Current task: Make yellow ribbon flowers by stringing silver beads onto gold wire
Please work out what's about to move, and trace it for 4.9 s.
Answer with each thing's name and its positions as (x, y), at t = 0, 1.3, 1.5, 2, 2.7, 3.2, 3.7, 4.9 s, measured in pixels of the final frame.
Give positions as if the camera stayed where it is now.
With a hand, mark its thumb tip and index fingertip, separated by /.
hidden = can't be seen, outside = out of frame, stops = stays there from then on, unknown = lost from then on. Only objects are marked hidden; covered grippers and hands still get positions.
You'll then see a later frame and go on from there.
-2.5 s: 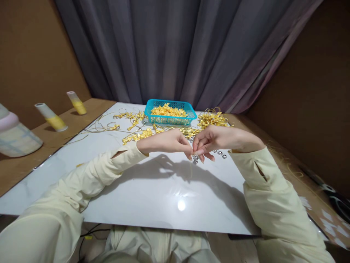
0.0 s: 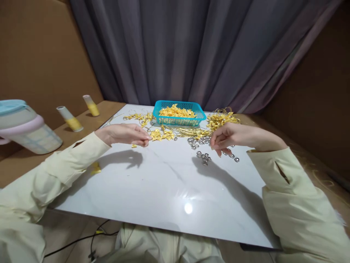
thin gold wire thread: (180, 142) (194, 153) (194, 157) (196, 161) (198, 167) stops
left hand: (149, 140)/(147, 146) (131, 156)/(152, 148) (122, 165)/(149, 153) (123, 161)/(146, 150) (116, 164)/(144, 152) (109, 162)/(141, 153) (109, 163)/(140, 153) (137, 171)/(145, 153)
right hand: (215, 150)/(216, 151) (232, 157)/(235, 162) (233, 161)/(237, 165) (236, 166)/(240, 170) (236, 171)/(243, 177) (234, 174)/(242, 177) (238, 172)/(245, 177) (238, 172)/(247, 177)

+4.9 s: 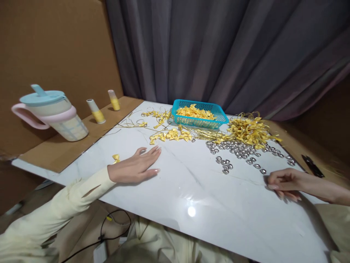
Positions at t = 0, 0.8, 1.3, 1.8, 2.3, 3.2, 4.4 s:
thin gold wire thread: (216, 174) (215, 172) (210, 170) (265, 173) (301, 154) (197, 121) (209, 181)
left hand: (155, 169)/(163, 152) (155, 173)/(158, 152) (154, 170)/(158, 153) (262, 181)/(251, 143) (304, 157)/(298, 169) (163, 88)/(165, 89) (220, 182)/(206, 186)
right hand: (266, 186)/(277, 194) (266, 184)/(279, 196) (277, 184)/(285, 195) (302, 179)/(301, 181) (307, 150)/(287, 147) (231, 151)/(232, 164) (205, 188)/(209, 198)

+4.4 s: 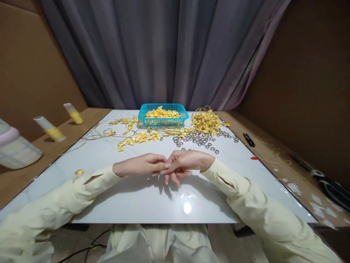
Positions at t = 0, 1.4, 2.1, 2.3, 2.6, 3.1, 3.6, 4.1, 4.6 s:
thin gold wire thread: (166, 169) (168, 177) (171, 180) (172, 181) (172, 183) (169, 184) stops
left hand: (173, 167)/(167, 175) (170, 173)/(161, 180) (169, 177)/(161, 185) (169, 179)/(164, 188) stops
right hand: (160, 175)/(167, 183) (176, 180)/(172, 185) (182, 176)/(179, 181) (183, 175)/(181, 181) (184, 179)/(183, 183) (178, 186)/(171, 186) (177, 186)/(172, 189) (180, 182)/(172, 189) (182, 183)/(176, 189)

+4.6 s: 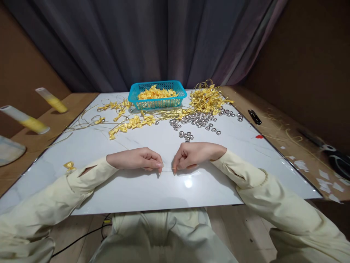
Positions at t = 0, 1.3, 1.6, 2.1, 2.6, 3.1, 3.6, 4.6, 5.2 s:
thin gold wire thread: (167, 171) (144, 143) (151, 156) (150, 157) (150, 156) (148, 156) (165, 161) (152, 149) (166, 156)
left hand: (165, 167)/(161, 176) (107, 101)/(111, 107) (114, 134)/(116, 137) (120, 145)/(122, 137) (187, 170)/(189, 167) (178, 168)/(176, 166) (153, 168)/(144, 165) (92, 152)/(95, 153) (100, 159)/(116, 150)
right hand: (181, 168)/(175, 175) (184, 160)/(187, 163) (194, 160)/(195, 161) (194, 164)/(197, 161) (196, 162)/(198, 159) (197, 161)/(201, 159) (201, 159)/(204, 156) (206, 150)/(211, 150) (206, 148)/(213, 149)

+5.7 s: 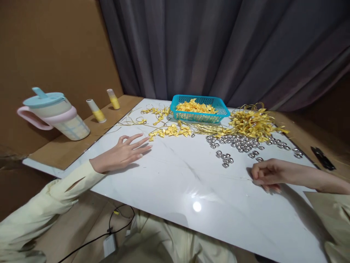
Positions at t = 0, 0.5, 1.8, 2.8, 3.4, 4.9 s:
thin gold wire thread: (197, 172) (193, 168) (210, 170) (215, 172) (213, 173) hidden
left hand: (140, 155)/(152, 148) (136, 146)/(150, 146) (153, 155)/(148, 147) (150, 152)/(146, 149) (145, 163)/(156, 152) (145, 172)/(151, 154)
right hand: (251, 180)/(260, 183) (255, 183)/(261, 185) (251, 180)/(263, 184) (256, 181)/(270, 186) (255, 182)/(270, 186) unknown

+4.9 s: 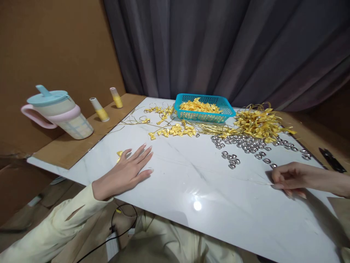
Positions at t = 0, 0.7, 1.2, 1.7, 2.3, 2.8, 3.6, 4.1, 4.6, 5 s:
thin gold wire thread: hidden (281, 170) (274, 130) (224, 110) (182, 143) (178, 148) (238, 173) (241, 159) (239, 159) (237, 159)
left hand: (150, 173)/(157, 155) (306, 179)/(283, 179) (275, 123)/(273, 134) (205, 69)/(205, 81) (144, 110)/(144, 114) (147, 118)/(143, 113) (244, 172)/(235, 181) (246, 157)/(241, 164) (243, 160)/(243, 169) (241, 162)/(240, 169)

